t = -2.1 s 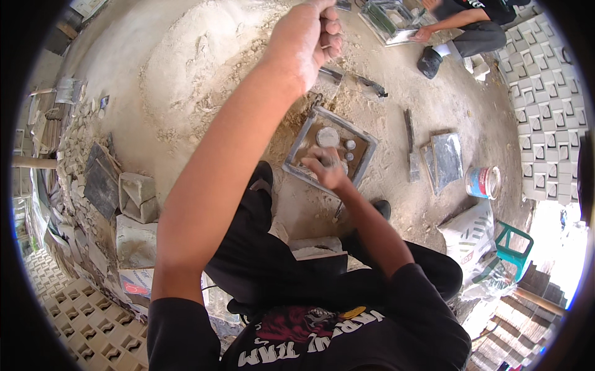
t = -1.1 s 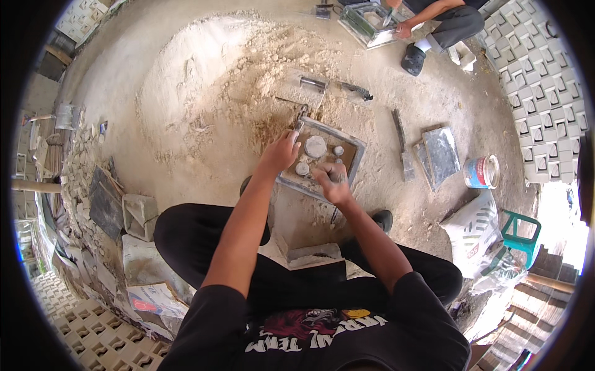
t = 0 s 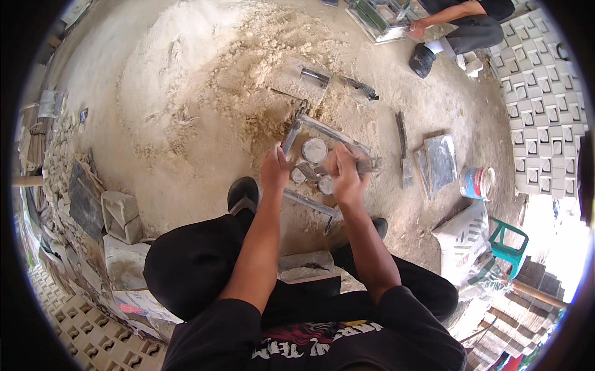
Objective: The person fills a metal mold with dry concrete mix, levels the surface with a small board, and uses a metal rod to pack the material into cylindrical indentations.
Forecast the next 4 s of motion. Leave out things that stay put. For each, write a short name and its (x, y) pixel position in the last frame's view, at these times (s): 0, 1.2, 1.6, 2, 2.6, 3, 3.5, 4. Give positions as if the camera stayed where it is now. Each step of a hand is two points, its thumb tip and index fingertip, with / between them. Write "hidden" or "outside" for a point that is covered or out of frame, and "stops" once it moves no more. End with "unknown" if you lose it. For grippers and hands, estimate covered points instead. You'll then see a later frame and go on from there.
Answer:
metal rod tamper with hammer-like head: (341, 169) (327, 174) (329, 164) (349, 185) (345, 183) (351, 171) (355, 162) (356, 154)
left hand: (280, 148)/(279, 143) (267, 147)/(266, 151) stops
right hand: (340, 145)/(340, 169) (317, 152)/(314, 175) (318, 143)/(320, 166) (351, 159)/(345, 184) (367, 167)/(350, 183) (374, 151)/(360, 174) (386, 143)/(368, 166) (372, 134)/(361, 155)

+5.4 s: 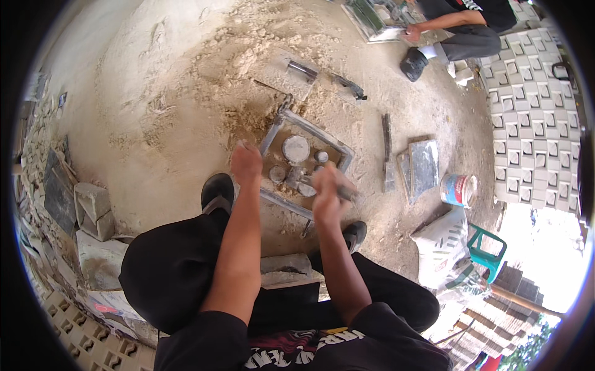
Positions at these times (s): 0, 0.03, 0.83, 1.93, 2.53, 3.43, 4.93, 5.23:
metal rod tamper with hammer-like head: (321, 185) (321, 182) (319, 191) (305, 173) (297, 149) (255, 148) (246, 196) (266, 199)
left hand: (248, 143)/(246, 149) (247, 142)/(246, 148) (247, 141)/(246, 147) (243, 141)/(245, 149) (244, 143)/(248, 149) (250, 103)/(243, 130) (252, 168)/(252, 190) (278, 178)/(274, 199)
right hand: (332, 164)/(325, 190) (332, 164)/(325, 190) (328, 181)/(328, 203) (283, 165)/(298, 177) (267, 158)/(284, 159) (387, 192)/(392, 160) (420, 257)/(415, 230) (421, 256)/(415, 224)

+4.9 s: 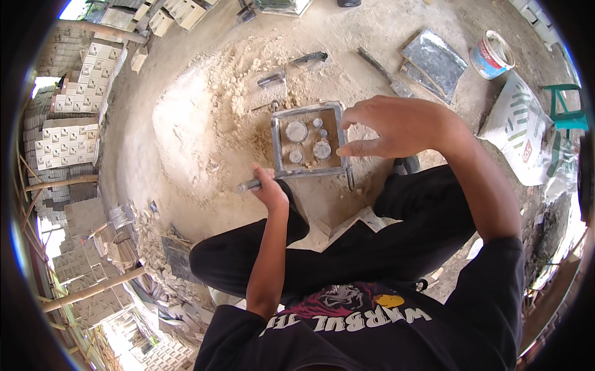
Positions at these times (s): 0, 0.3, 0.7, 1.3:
metal rod tamper with hammer-like head: (261, 182) (275, 176) (285, 179) (296, 170)
left hand: (253, 164)/(265, 176) (272, 160)/(283, 174) (287, 157)/(295, 172) (296, 158)/(303, 171)

